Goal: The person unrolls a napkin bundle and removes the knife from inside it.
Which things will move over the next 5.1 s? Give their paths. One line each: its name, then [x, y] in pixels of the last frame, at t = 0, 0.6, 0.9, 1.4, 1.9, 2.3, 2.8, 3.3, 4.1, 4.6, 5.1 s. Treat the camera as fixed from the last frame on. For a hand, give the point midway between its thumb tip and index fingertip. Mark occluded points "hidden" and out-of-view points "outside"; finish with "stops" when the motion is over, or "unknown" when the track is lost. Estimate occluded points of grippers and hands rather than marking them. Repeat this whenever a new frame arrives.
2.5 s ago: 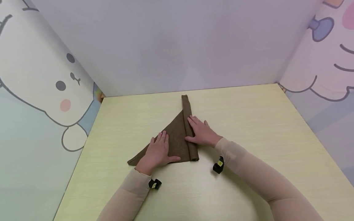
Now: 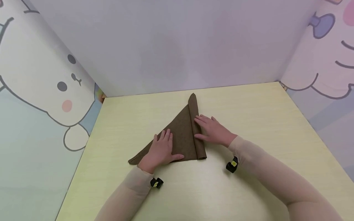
brown cloth napkin: [179, 135] [179, 136] [178, 136] [177, 136] [176, 136] [175, 136] hidden hidden [171, 137] [170, 137] [167, 138]
right hand: [195, 128] [187, 131] unknown

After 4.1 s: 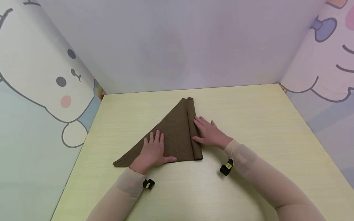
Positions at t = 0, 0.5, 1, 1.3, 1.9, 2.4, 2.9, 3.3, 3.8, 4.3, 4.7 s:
right hand: [194, 129] [195, 130] [193, 132] [190, 133] [180, 139] unknown

